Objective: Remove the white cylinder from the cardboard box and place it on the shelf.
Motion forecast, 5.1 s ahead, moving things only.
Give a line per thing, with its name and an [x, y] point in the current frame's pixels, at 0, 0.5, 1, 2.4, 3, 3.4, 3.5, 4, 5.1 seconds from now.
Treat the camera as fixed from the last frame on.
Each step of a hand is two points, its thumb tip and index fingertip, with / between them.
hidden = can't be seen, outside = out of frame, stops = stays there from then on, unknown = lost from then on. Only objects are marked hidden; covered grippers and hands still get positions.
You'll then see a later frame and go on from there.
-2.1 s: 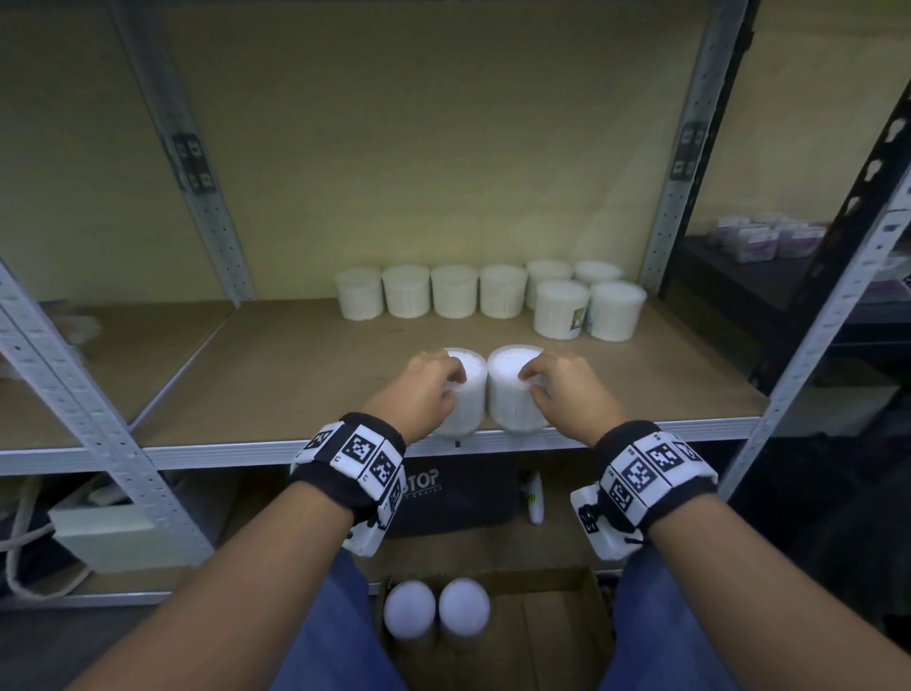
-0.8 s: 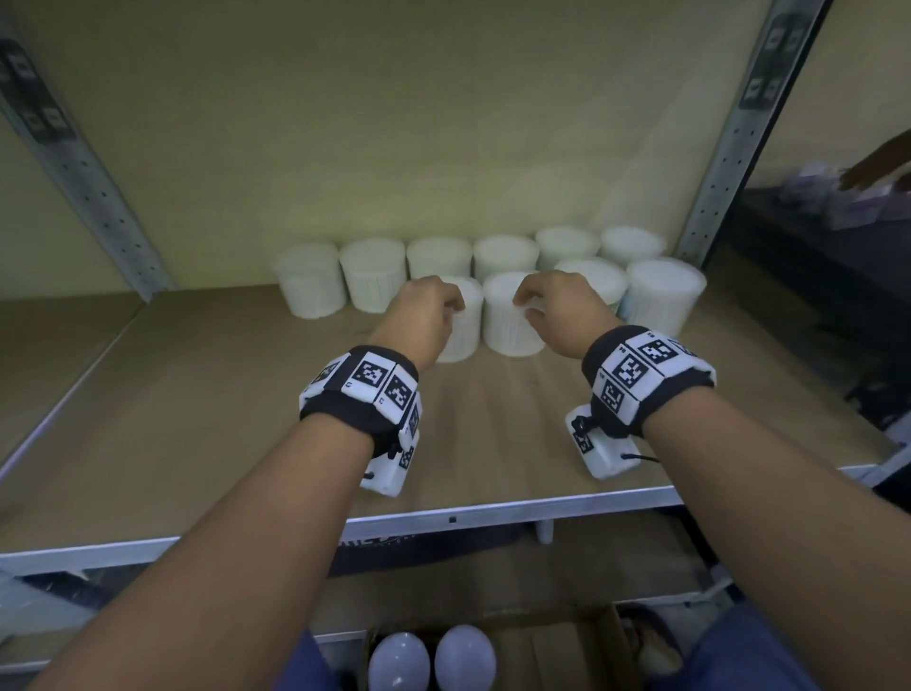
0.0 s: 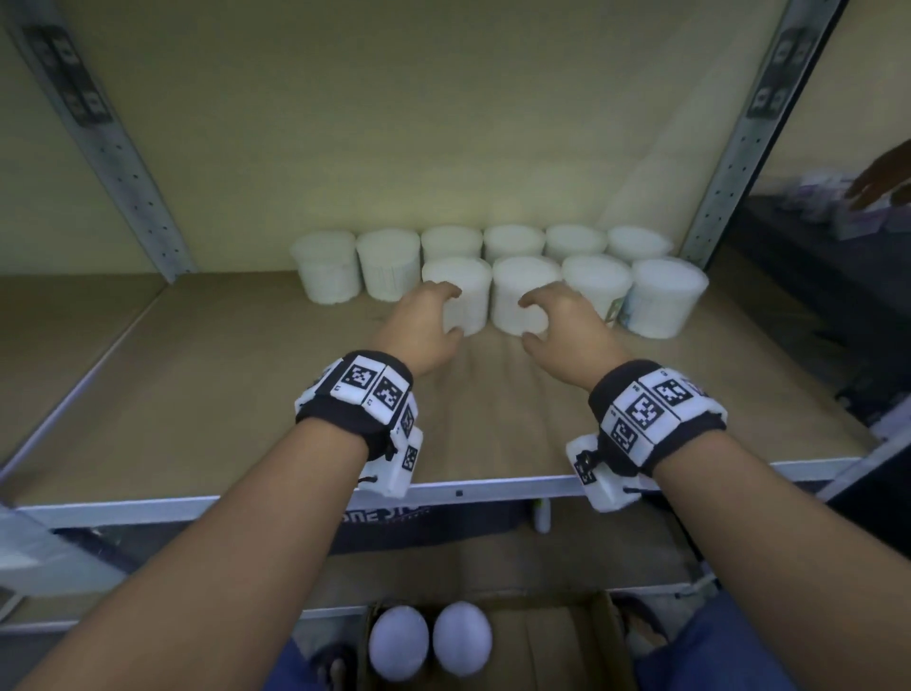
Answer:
white cylindrical tub: [399, 643] [399, 643] [399, 643] [409, 637] [382, 614] [362, 545] [350, 516] [330, 434] [329, 420]
white cylindrical tub: [461, 638] [461, 638] [461, 638] [459, 629] [469, 615] [466, 545] [452, 514] [405, 429] [396, 416]
left hand: [458, 324]/[457, 286] [444, 474]/[450, 455] [415, 616]/[421, 583] [415, 665]/[407, 605] [384, 670]/[389, 563] [364, 608]/[366, 471] [354, 568]/[352, 450] [337, 463]/[323, 393] [294, 430]/[320, 404]
right hand: [527, 334]/[521, 300] [515, 475]/[505, 463] [492, 611]/[487, 591] [454, 668]/[454, 604] [462, 672]/[449, 569] [448, 595]/[446, 479] [426, 565]/[435, 455] [381, 455]/[394, 387] [408, 421]/[399, 395]

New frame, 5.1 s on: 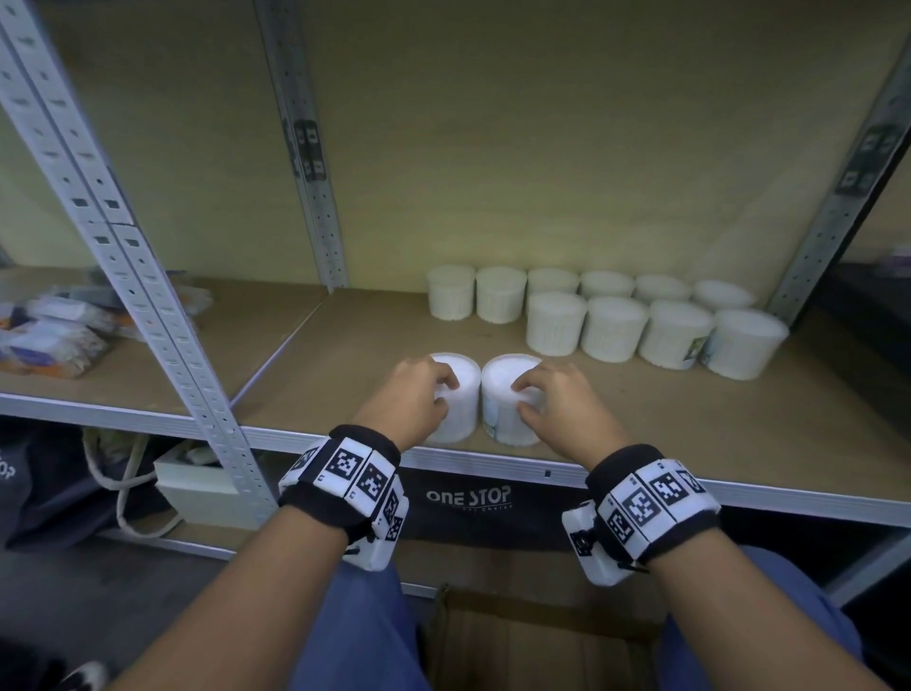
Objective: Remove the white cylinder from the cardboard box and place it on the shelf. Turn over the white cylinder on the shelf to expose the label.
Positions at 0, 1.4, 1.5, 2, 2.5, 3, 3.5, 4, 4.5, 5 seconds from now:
white cylindrical tub: [455, 398] [451, 322] [451, 320] [453, 316] [439, 313] stops
white cylindrical tub: [510, 399] [487, 320] [488, 319] [490, 316] [511, 314] stops
left hand: [440, 394]/[457, 380] [434, 313]/[447, 308] [435, 312]/[447, 307] [445, 311]/[454, 298] [544, 289]/[544, 276] [679, 309]/[677, 295] [700, 318]/[684, 310] stops
right hand: [522, 400]/[514, 382] [505, 315]/[493, 309] [504, 314]/[494, 306] [499, 310]/[497, 296] [629, 292]/[624, 284] [746, 308]/[747, 304] [740, 323]/[752, 320] [738, 326]/[749, 321] [748, 327]/[750, 316] [737, 317]/[756, 315]

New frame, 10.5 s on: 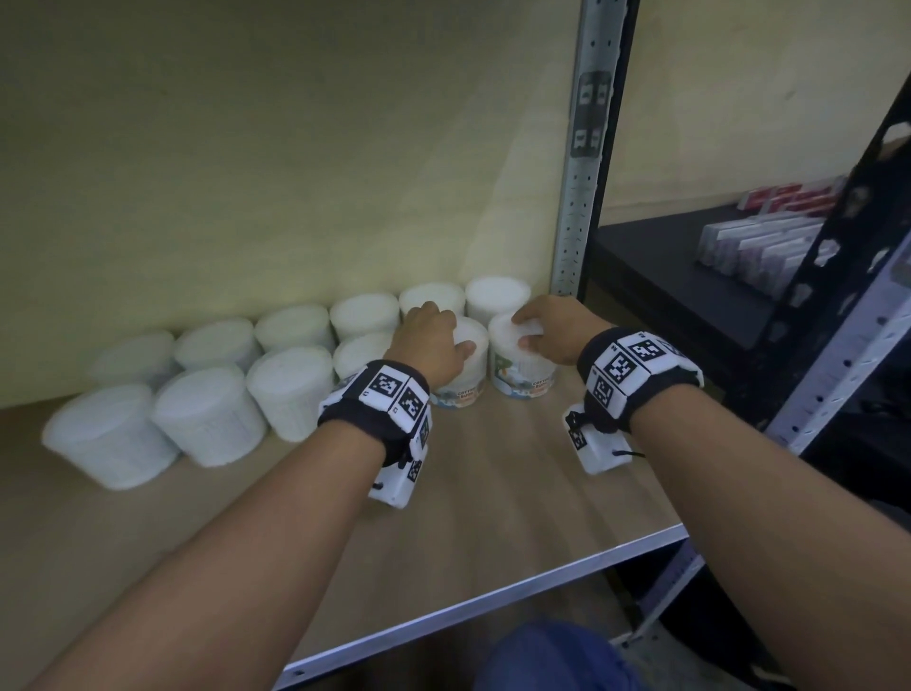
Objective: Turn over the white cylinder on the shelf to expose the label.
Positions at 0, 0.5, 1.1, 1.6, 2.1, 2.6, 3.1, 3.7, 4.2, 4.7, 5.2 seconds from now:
white cylindrical tub: [292, 390] [292, 390] [292, 390] [292, 390] [292, 390] [292, 390] [292, 390] [307, 398] [315, 395] stops
white cylindrical tub: [359, 355] [359, 355] [359, 355] [359, 355] [359, 355] [359, 355] [359, 355] [368, 382] stops
white cylindrical tub: [463, 365] [463, 367] [489, 412] [523, 473] [534, 502] [525, 503] [496, 514] stops
white cylindrical tub: [521, 358] [521, 357] [551, 397] [596, 454] [612, 481] [614, 482] hidden hidden hidden hidden hidden
left hand: [470, 338]/[450, 321] [469, 344]/[452, 324] [497, 387]/[476, 362] [533, 446]/[506, 419] [550, 477]/[518, 445] [527, 452]/[505, 423] [360, 417]/[349, 387] [288, 367]/[276, 347] [309, 370]/[290, 353] [311, 373]/[295, 349] [312, 373]/[297, 351]
right hand: [520, 338]/[518, 315] [520, 341]/[517, 317] [552, 380]/[548, 350] [595, 433]/[586, 396] [617, 460]/[603, 418] [615, 458]/[604, 419] [442, 388]/[443, 369] [349, 355]/[377, 339] [340, 374]/[381, 352] [371, 375]/[368, 343] [346, 369]/[380, 338]

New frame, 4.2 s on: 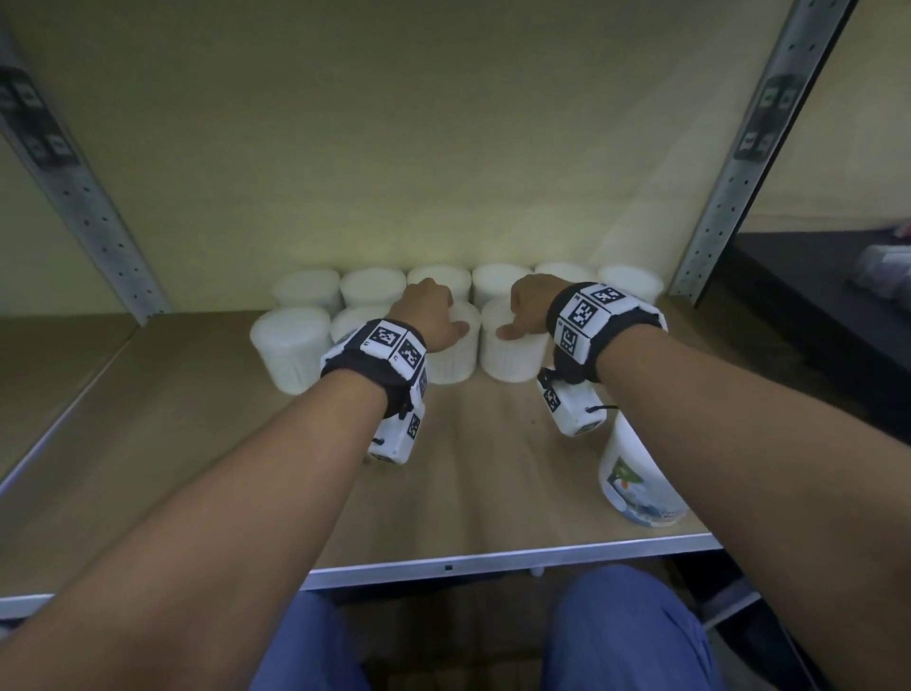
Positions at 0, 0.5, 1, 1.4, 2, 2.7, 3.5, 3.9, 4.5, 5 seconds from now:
right hand: [490, 330]/[523, 318] [520, 336]/[514, 307] [499, 326]/[524, 305] [528, 331]/[510, 304] [509, 325]/[519, 302] [504, 321]/[519, 301] [508, 323]/[514, 298] [498, 315]/[521, 296] [500, 321]/[519, 292] [516, 330]/[508, 299]

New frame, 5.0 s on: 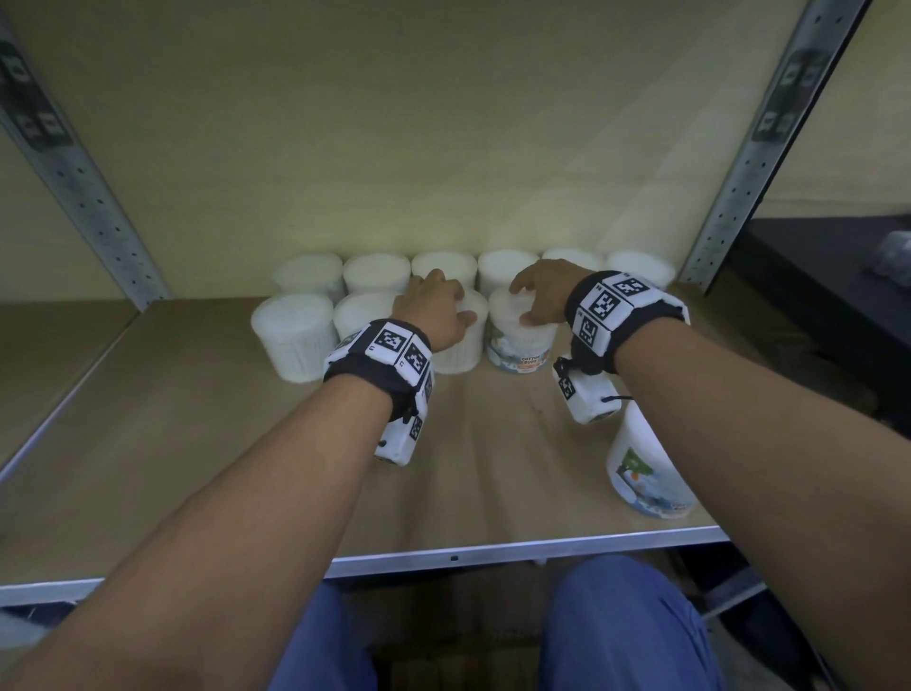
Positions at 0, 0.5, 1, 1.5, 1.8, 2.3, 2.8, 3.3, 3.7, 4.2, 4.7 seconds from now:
white cylindrical tub: [460, 336] [458, 337] [461, 335] [459, 334] [460, 336] [458, 335] [461, 334] [461, 334] [461, 350] [454, 414] [469, 476]
white cylindrical tub: [518, 333] [519, 334] [519, 332] [520, 333] [518, 333] [518, 333] [519, 333] [519, 333] [522, 350] [529, 419] [561, 477]
left hand: [475, 311]/[459, 292] [462, 318]/[462, 293] [472, 308]/[447, 293] [448, 314]/[463, 291] [473, 307]/[449, 284] [450, 313]/[469, 285] [474, 309]/[450, 287] [468, 313]/[455, 288] [466, 330]/[456, 302] [462, 392]/[452, 357] [488, 452]/[473, 408]
right hand: [524, 318]/[516, 286] [524, 317]/[515, 287] [523, 316]/[516, 286] [523, 318]/[516, 287] [525, 317]/[517, 285] [526, 315]/[516, 283] [526, 316]/[516, 284] [524, 317]/[517, 284] [523, 333]/[522, 299] [528, 403]/[524, 354] [564, 467]/[550, 411]

